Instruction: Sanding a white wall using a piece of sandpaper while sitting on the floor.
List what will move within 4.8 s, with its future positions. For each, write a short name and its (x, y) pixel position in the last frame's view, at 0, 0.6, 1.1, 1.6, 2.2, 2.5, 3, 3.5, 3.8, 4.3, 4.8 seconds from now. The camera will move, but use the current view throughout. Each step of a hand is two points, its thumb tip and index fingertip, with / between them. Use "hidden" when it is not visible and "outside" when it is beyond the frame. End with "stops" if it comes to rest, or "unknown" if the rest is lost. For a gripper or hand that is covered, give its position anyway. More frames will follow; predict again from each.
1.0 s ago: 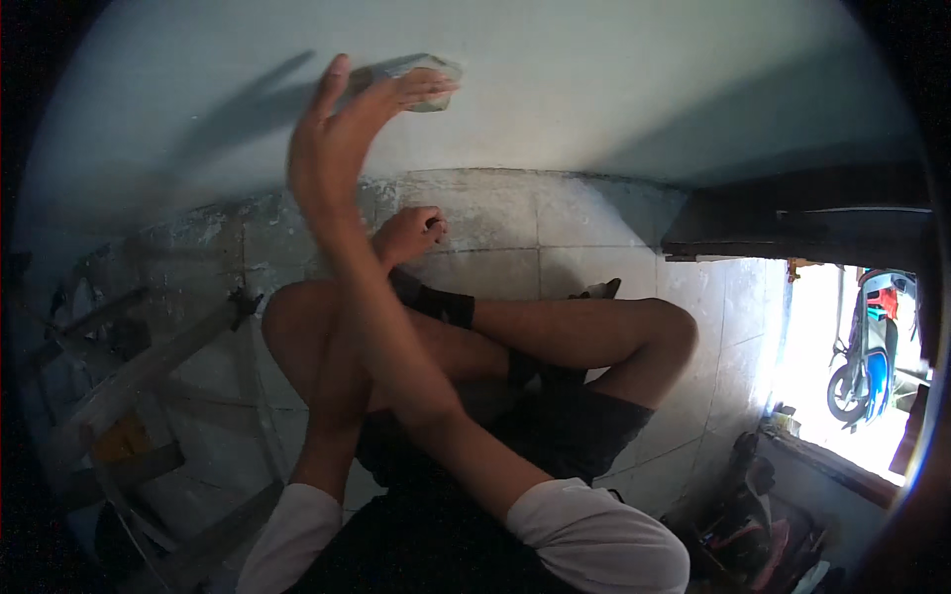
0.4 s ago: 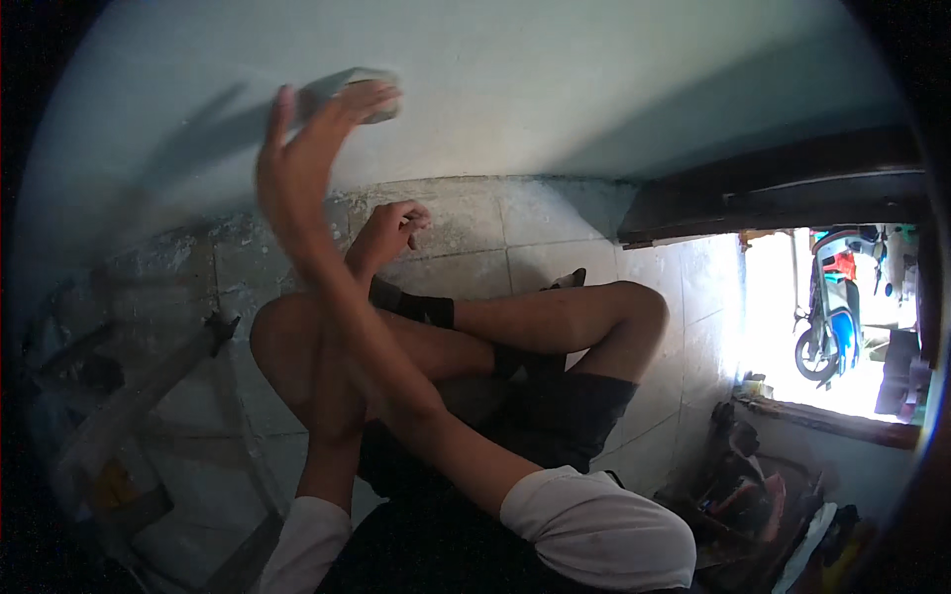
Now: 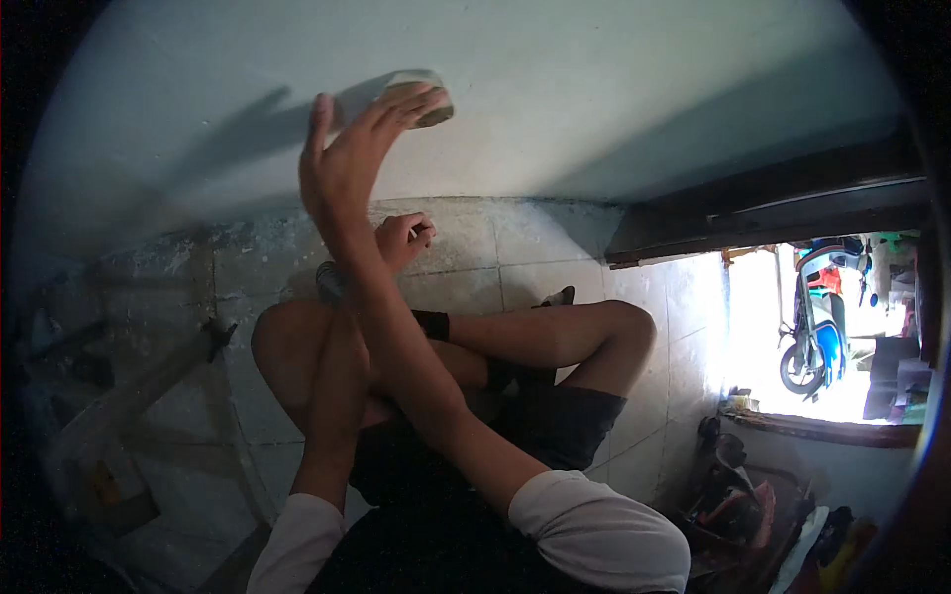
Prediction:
folded piece of sandpaper: (421, 98) (465, 98) (495, 78) (532, 55) (489, 37) (549, 42) (467, 30) (587, 94) (582, 92) (595, 93) (548, 93)
left hand: (434, 228)/(429, 231) (432, 252)/(425, 246) (439, 253)/(425, 240) (365, 274)/(393, 273) (369, 287)/(406, 284) (443, 279)/(433, 263) (431, 260)/(423, 248) (298, 491)/(305, 484) (302, 489)/(309, 483) (290, 476)/(295, 469) (284, 427)/(283, 418)
right hand: (340, 82)/(441, 74) (391, 81)/(475, 71) unknown

